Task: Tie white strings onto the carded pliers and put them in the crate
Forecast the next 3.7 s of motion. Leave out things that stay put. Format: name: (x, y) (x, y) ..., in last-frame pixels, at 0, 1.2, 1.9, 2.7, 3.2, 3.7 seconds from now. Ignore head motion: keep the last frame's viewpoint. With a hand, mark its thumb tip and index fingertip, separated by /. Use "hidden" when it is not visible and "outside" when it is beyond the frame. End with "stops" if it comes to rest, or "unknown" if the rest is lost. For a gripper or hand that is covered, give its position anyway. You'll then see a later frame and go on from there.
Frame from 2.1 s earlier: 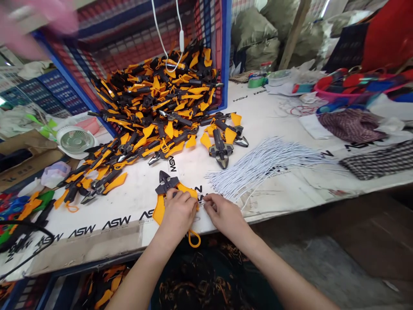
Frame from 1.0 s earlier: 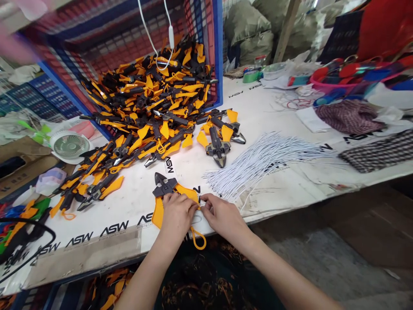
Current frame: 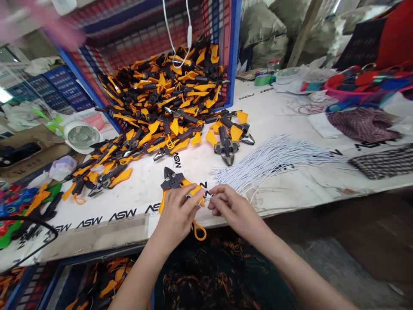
white string: (206, 195) (193, 217) (195, 226) (185, 228) (180, 235) (182, 231)
left hand: (195, 203)/(202, 191) (190, 218)/(190, 223) (194, 226)/(194, 230) (181, 236)/(186, 236) (173, 234)/(177, 236) (178, 235)/(181, 235)
right hand: (213, 196)/(212, 195) (193, 217)/(195, 222) (195, 229)/(199, 232) (183, 232)/(189, 236) (181, 236)/(188, 242) (184, 235)/(191, 242)

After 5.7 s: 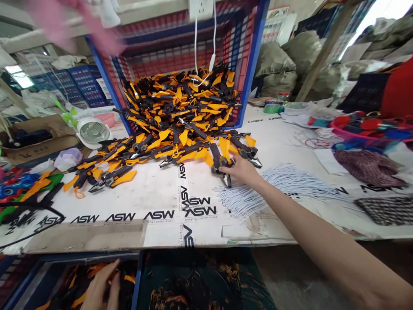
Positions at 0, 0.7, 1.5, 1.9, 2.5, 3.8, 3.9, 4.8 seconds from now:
black and orange plier-like tool: (219, 160) (191, 210) (192, 211) (192, 211) (191, 212) (191, 211) (190, 211) (191, 208)
white string: hidden hidden (195, 246) (196, 249) (194, 243) (176, 241) (176, 240) (176, 237)
left hand: (116, 275)/(118, 261) (185, 214)/(185, 202) (190, 252)/(187, 246) (196, 255)/(194, 250) (193, 244)/(193, 250) (171, 240)/(173, 237) stops
right hand: (219, 168)/(229, 164) (227, 194)/(220, 186) (205, 250)/(198, 250) (202, 246)/(197, 248) (201, 244)/(199, 243) (184, 229)/(186, 233) (183, 229)/(185, 233) (183, 228)/(184, 230)

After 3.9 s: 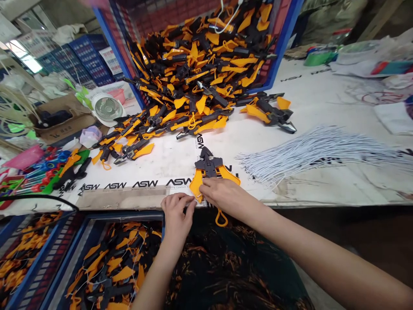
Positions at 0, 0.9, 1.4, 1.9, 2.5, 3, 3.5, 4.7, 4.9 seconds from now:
white string: (197, 201) (197, 199) (196, 199) (197, 201) (197, 201) (170, 211) (190, 210) (194, 215) (191, 211)
left hand: (193, 201)/(194, 199) (194, 200)/(194, 197) (194, 201)/(194, 198) (194, 202)/(195, 198) (194, 200)/(195, 201) (157, 214)/(156, 225) (185, 208)/(187, 213) (193, 215)/(196, 220) (190, 212)/(194, 212)
right hand: (204, 192)/(206, 195) (204, 191)/(205, 193) (202, 191)/(202, 193) (205, 191)/(206, 195) (199, 194)/(197, 195) (203, 199)/(196, 194) (191, 212)/(189, 214) (192, 213)/(196, 215) (193, 216)/(195, 218)

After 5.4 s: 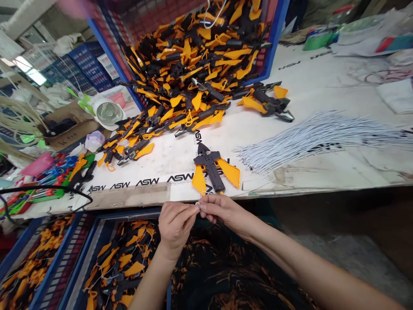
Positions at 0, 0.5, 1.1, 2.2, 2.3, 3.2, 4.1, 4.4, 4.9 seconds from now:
white string: (198, 206) (201, 200) (200, 200) (201, 200) (201, 199) (199, 205) (239, 194) (247, 191) (218, 196)
left hand: (194, 209)/(200, 208) (200, 198)/(199, 202) (196, 198)/(198, 201) (197, 206)/(202, 203) (197, 208)/(203, 207) (192, 208)/(195, 209) (230, 193)/(229, 184) (221, 188)/(225, 179) (219, 175)/(222, 178)
right hand: (197, 205)/(199, 211) (206, 200)/(202, 203) (198, 200)/(203, 206) (201, 201)/(206, 209) (201, 201)/(205, 210) (200, 206)/(203, 214) (253, 193)/(245, 193) (275, 192)/(266, 188) (225, 215)/(212, 206)

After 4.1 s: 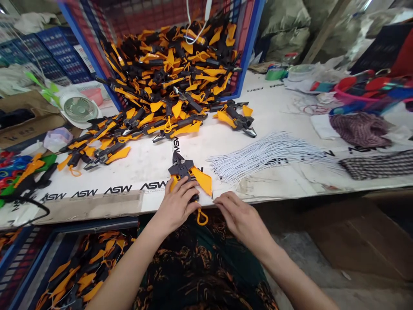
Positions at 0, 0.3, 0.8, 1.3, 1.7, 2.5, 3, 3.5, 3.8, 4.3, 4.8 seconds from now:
white string: (209, 204) (215, 202) (190, 206) (197, 208) (199, 205) (244, 190) (202, 201) (201, 201) (199, 205) (198, 210) (199, 213)
left hand: (201, 202)/(201, 193) (193, 198)/(198, 189) (192, 184)/(195, 187) (199, 185)/(198, 192) (204, 189)/(203, 195) (203, 188)/(206, 190) (198, 197)/(197, 201) (196, 205)/(199, 203) (195, 211)/(198, 210) (194, 207)/(193, 215) (196, 213)/(199, 218)
right hand: (221, 203)/(214, 202) (238, 202)/(231, 199) (194, 226)/(183, 218) (214, 224)/(201, 216) (217, 215)/(205, 209) (293, 173)/(287, 178) (209, 198)/(204, 198) (199, 205)/(198, 208) (198, 207)/(200, 215) (203, 214)/(196, 217) (198, 213)/(203, 218)

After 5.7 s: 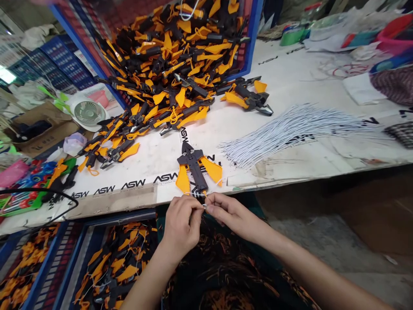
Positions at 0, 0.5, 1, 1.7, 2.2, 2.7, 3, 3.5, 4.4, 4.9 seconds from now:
black and orange plier-like tool: (194, 167) (192, 168) (193, 167) (194, 167) (131, 246) hidden hidden hidden hidden hidden
black and orange plier-like tool: (185, 119) (185, 119) (185, 119) (185, 119) (185, 119) (185, 119) (182, 116) (172, 140) (187, 158) (185, 174)
white string: (203, 202) (196, 196) (201, 188) (203, 169) (136, 254) hidden hidden hidden hidden hidden
white string: hidden hidden hidden hidden (251, 166) (250, 168) (252, 165) (254, 168) (260, 170) (238, 183)
left hand: (199, 208)/(203, 211) (197, 198)/(197, 193) (195, 188)/(195, 192) (195, 175)/(185, 162) (122, 250)/(113, 235) (126, 233)/(125, 235) (166, 135)/(166, 129) (155, 151)/(155, 145) (161, 170)/(167, 162) (169, 149)/(170, 154)
right hand: (204, 205)/(209, 212) (201, 194)/(206, 198) (205, 184)/(210, 191) (253, 165)/(250, 165) (256, 168)/(254, 169) (255, 169)/(256, 174) (256, 168)/(260, 174) (256, 168)/(259, 175) (261, 173)/(258, 175) (239, 183)/(238, 186)

